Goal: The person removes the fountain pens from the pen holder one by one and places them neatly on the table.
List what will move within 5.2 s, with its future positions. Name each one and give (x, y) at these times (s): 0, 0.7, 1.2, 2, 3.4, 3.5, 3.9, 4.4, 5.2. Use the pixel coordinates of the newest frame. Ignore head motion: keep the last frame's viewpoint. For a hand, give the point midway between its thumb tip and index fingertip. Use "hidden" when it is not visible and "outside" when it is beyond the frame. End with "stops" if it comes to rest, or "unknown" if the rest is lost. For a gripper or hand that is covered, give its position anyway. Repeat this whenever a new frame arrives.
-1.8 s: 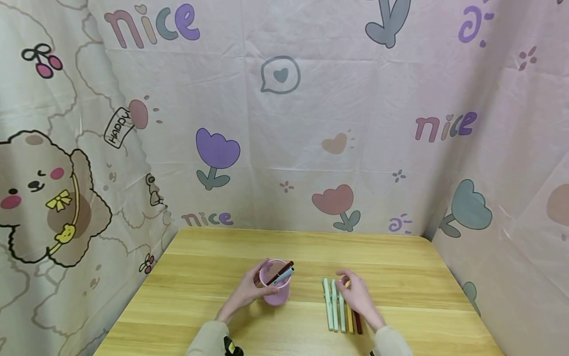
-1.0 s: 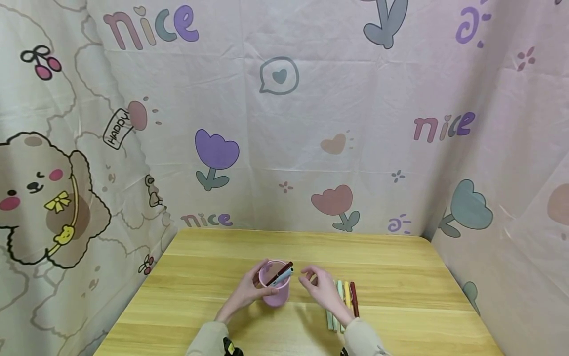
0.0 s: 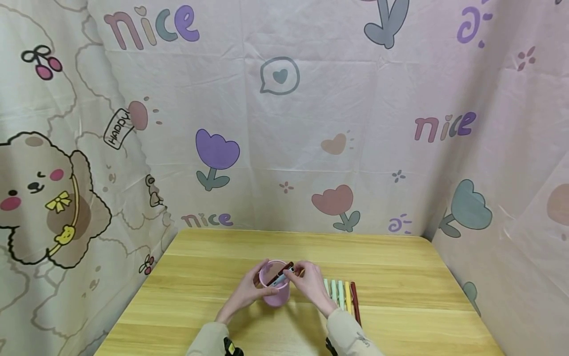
light blue fountain pen: (280, 281) (282, 280) (285, 278) (305, 270) (345, 277) (345, 277) (348, 278) (355, 281) (371, 304)
right hand: (282, 277) (284, 275) (291, 270) (319, 266) (355, 263) (355, 264) (358, 268) (369, 271) (365, 280)

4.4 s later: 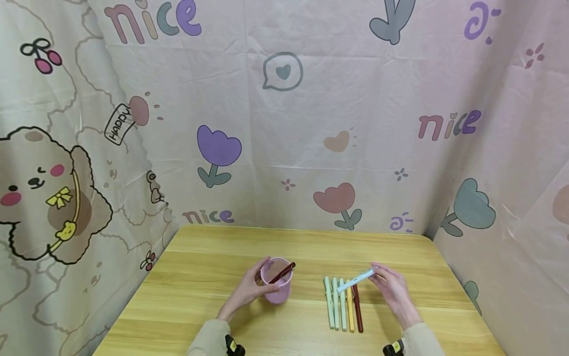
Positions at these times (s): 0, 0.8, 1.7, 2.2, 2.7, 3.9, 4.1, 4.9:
light blue fountain pen: (357, 280) (372, 302) (369, 307) (369, 307) stops
right hand: (370, 269) (366, 279) (361, 285) (363, 287) (358, 291) stops

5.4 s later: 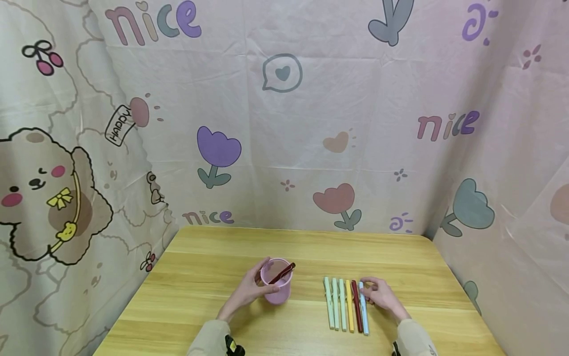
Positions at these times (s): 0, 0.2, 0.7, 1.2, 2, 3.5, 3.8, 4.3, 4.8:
right hand: (357, 290) (357, 289) (358, 289) (355, 280) (321, 275) (284, 271) (283, 272) (282, 275) (286, 272)

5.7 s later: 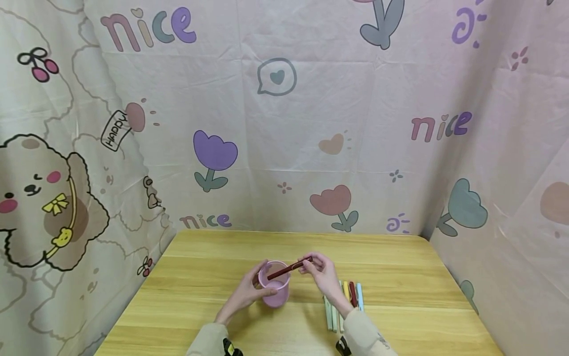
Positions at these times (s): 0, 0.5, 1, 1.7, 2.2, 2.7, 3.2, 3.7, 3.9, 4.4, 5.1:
dark red fountain pen: (290, 268) (302, 265) (314, 265) (339, 276) (350, 286) (361, 292) (368, 297) (372, 301) (373, 302) (375, 306) (374, 308)
right hand: (298, 263) (310, 257) (321, 256) (341, 261) (348, 267) (352, 272) (358, 277) (363, 283) (363, 285) (364, 287) (363, 291)

